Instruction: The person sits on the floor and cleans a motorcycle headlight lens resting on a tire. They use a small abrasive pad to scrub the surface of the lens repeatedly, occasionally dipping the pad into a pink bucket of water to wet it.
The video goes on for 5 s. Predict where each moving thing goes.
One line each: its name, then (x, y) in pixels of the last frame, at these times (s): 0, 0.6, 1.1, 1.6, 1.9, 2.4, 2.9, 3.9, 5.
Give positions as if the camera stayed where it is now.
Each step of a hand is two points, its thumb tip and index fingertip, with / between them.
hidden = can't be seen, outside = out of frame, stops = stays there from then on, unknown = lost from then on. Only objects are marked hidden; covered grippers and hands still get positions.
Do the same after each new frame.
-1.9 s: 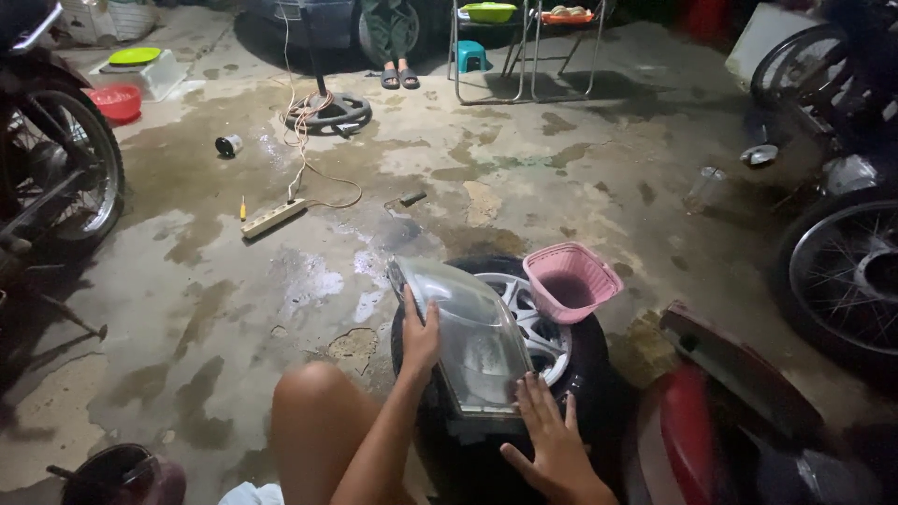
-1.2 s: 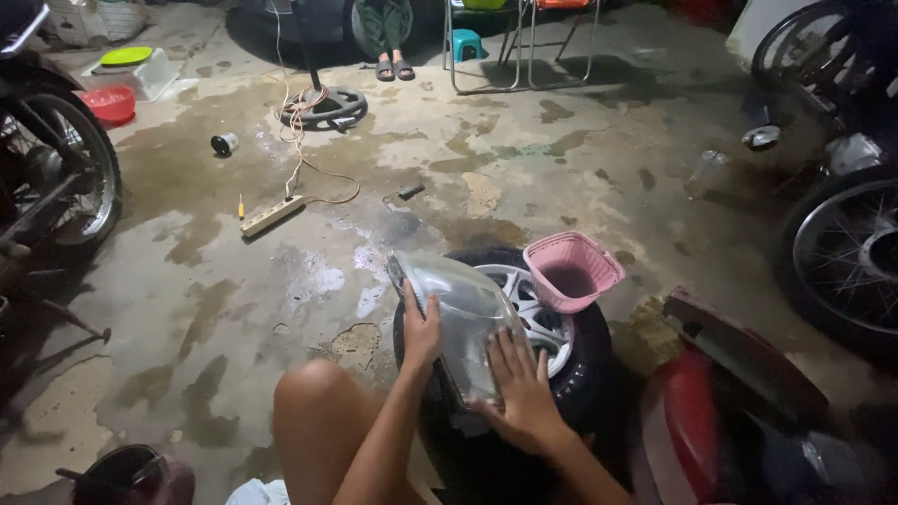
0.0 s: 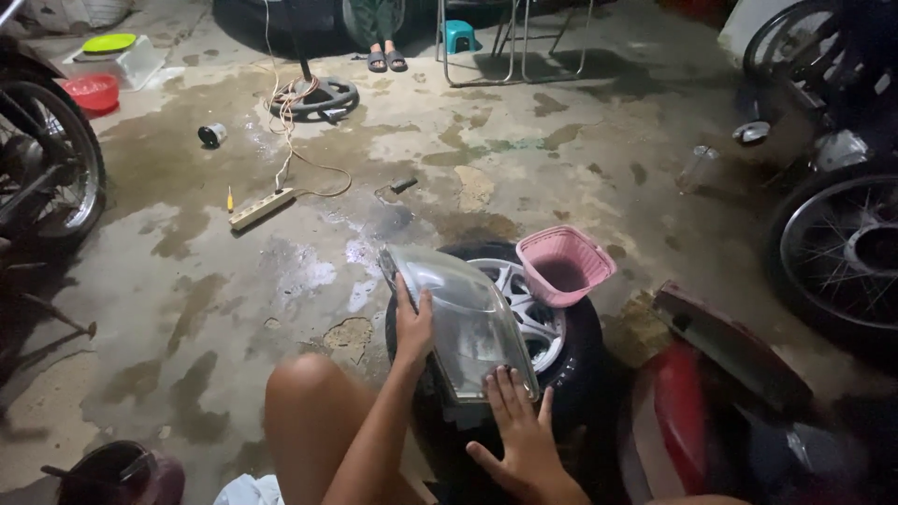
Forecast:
small abrasive pad: (505, 386) (499, 343) (488, 322) (485, 304) (511, 384) (480, 297) (467, 290) (442, 276) (476, 368)
left hand: (426, 293)/(399, 276) (427, 291)/(399, 273) (427, 292)/(399, 272) (432, 289)/(401, 269) (432, 289)/(404, 268) (423, 282)/(404, 263) (422, 281)/(411, 262) (415, 284)/(400, 262) (417, 284)/(409, 264)
right hand: (466, 446)/(489, 379) (465, 392)/(482, 336) (453, 363)/(473, 310) (454, 335)/(470, 293) (475, 440)/(495, 374) (446, 334)/(465, 287) (447, 343)/(465, 288) (406, 312)/(420, 274) (452, 419)/(462, 360)

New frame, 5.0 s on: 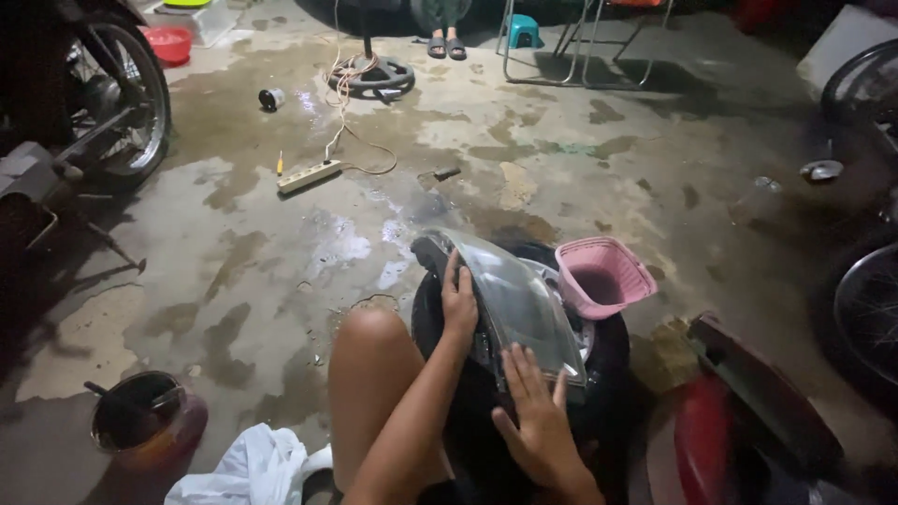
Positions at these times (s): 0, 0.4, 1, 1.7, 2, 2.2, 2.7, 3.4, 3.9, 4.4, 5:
clear headlight lens assembly: (509, 313) (507, 307) (509, 309) (512, 313) (508, 309) (511, 310) (503, 316) (498, 316) (497, 313) (500, 317) (492, 326)
small abrasive pad: (518, 365) hidden hidden (523, 350) (517, 335) (514, 325) (506, 302) (513, 296) (538, 339) (564, 382) (547, 359)
left hand: (465, 272)/(459, 251) (465, 269)/(456, 248) (463, 273)/(458, 253) (475, 272)/(459, 256) (465, 267)/(458, 254) (464, 270)/(459, 255) (476, 268)/(463, 253) (470, 269)/(463, 260) (482, 270)/(457, 261) (486, 272)/(460, 264) (492, 293)/(448, 278)
right hand: (489, 410)/(504, 354) (458, 315)/(474, 276) (486, 372)/(501, 322) (491, 388)/(506, 338) (469, 324)/(486, 286) (493, 370)/(506, 322) (470, 329)/(486, 295) (476, 328)/(495, 287) (496, 361)/(519, 313) (520, 428)/(549, 370) (512, 348)/(533, 312)

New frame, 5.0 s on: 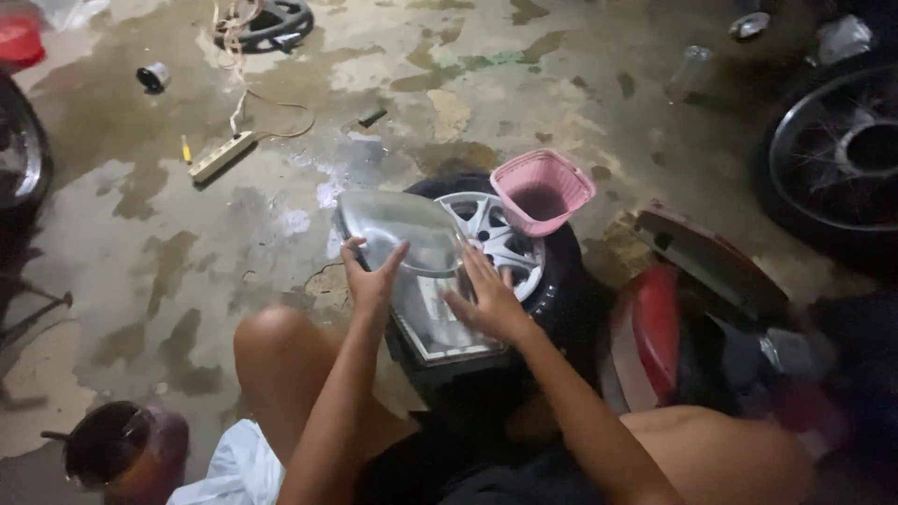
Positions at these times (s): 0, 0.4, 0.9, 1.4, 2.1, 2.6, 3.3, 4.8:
small abrasive pad: (481, 294) (469, 283) hidden hidden hidden (497, 320) hidden hidden
right hand: (442, 292)/(460, 250) (445, 304)/(462, 262) (452, 323)/(470, 276) (433, 262)/(452, 230) (444, 272)/(459, 238) (469, 372)/(486, 312) (457, 328)/(473, 274) (452, 301)/(470, 256)

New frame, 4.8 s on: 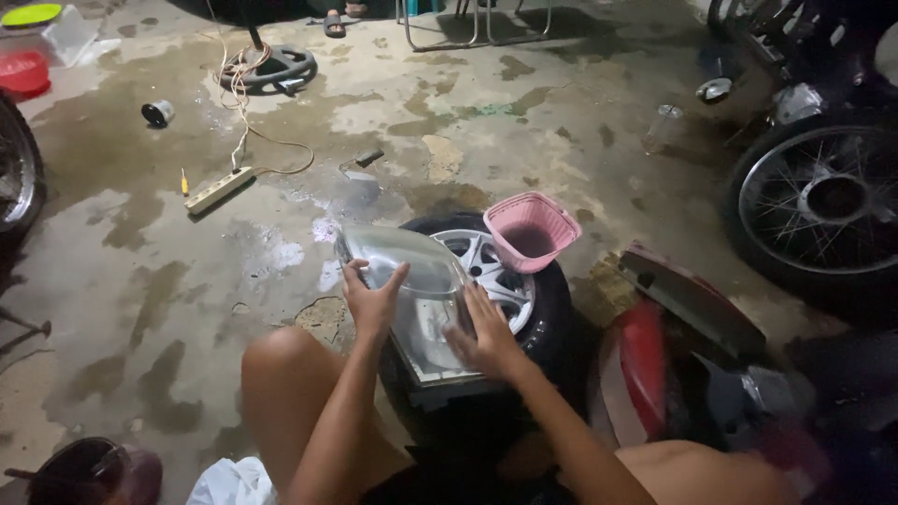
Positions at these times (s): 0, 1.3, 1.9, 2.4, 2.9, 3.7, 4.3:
clear headlight lens assembly: (414, 299) (421, 305) (421, 301) (413, 285) (420, 280) (420, 279) (419, 289)
small abrasive pad: hidden (494, 354) (523, 244) (518, 239) (513, 235) hidden hidden
left hand: (405, 270)/(367, 264) (409, 264)/(367, 261) (377, 263)/(364, 261) (406, 252)/(363, 250) (412, 241)/(369, 243) (388, 236)/(371, 226) (393, 253)/(376, 240)
right hand: (447, 331)/(465, 287) (490, 402)/(481, 352) (545, 260)/(510, 241) (530, 267)/(523, 260) (522, 235)/(509, 227) (433, 353)/(442, 293) (406, 310)/(421, 260)

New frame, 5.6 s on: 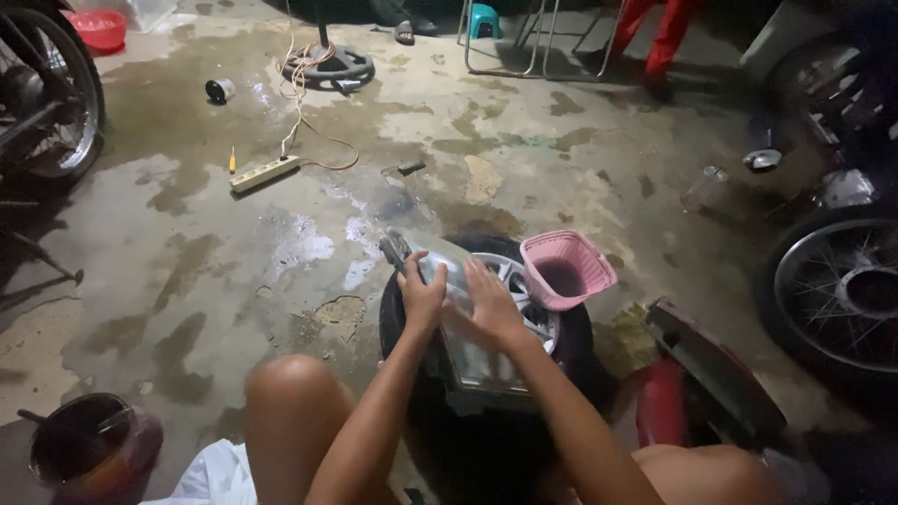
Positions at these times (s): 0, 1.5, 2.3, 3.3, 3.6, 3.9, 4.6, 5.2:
small abrasive pad: hidden hidden hidden hidden (501, 339) hidden hidden (501, 316)
right hand: (441, 308)/(465, 262) (443, 367)/(470, 298) (433, 330)/(446, 276) (440, 305)/(460, 260) (462, 397)/(487, 328) (463, 298)/(477, 263) (463, 306)/(479, 269) (464, 363)/(490, 303)

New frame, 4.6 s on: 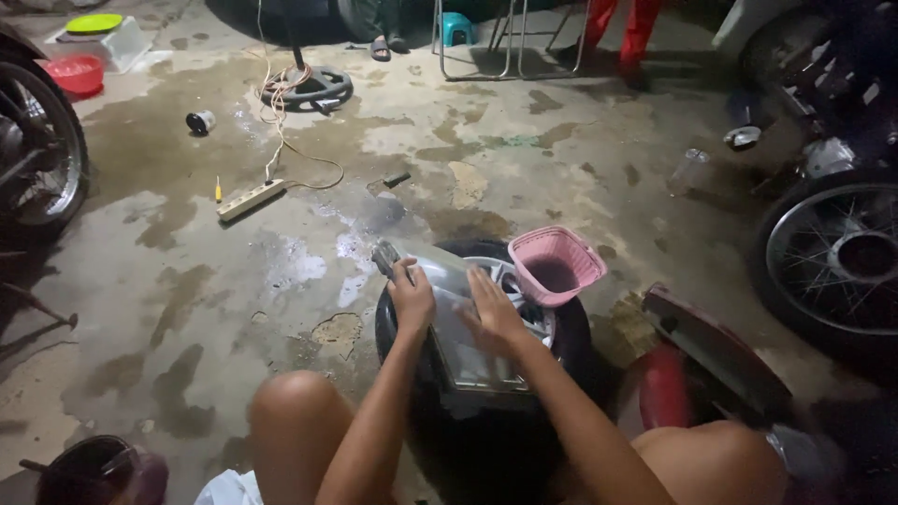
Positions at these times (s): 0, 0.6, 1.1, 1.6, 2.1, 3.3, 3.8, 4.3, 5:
small abrasive pad: hidden (491, 314) (492, 320) (492, 326) (492, 333) hidden hidden (500, 333) hidden
right hand: (453, 308)/(467, 270) (459, 364)/(480, 302) (457, 368)/(481, 305) (452, 309)/(468, 268) (457, 390)/(478, 323) (451, 311)/(469, 269) (452, 352)/(473, 295) (464, 388)/(490, 325) (462, 395)/(491, 326)

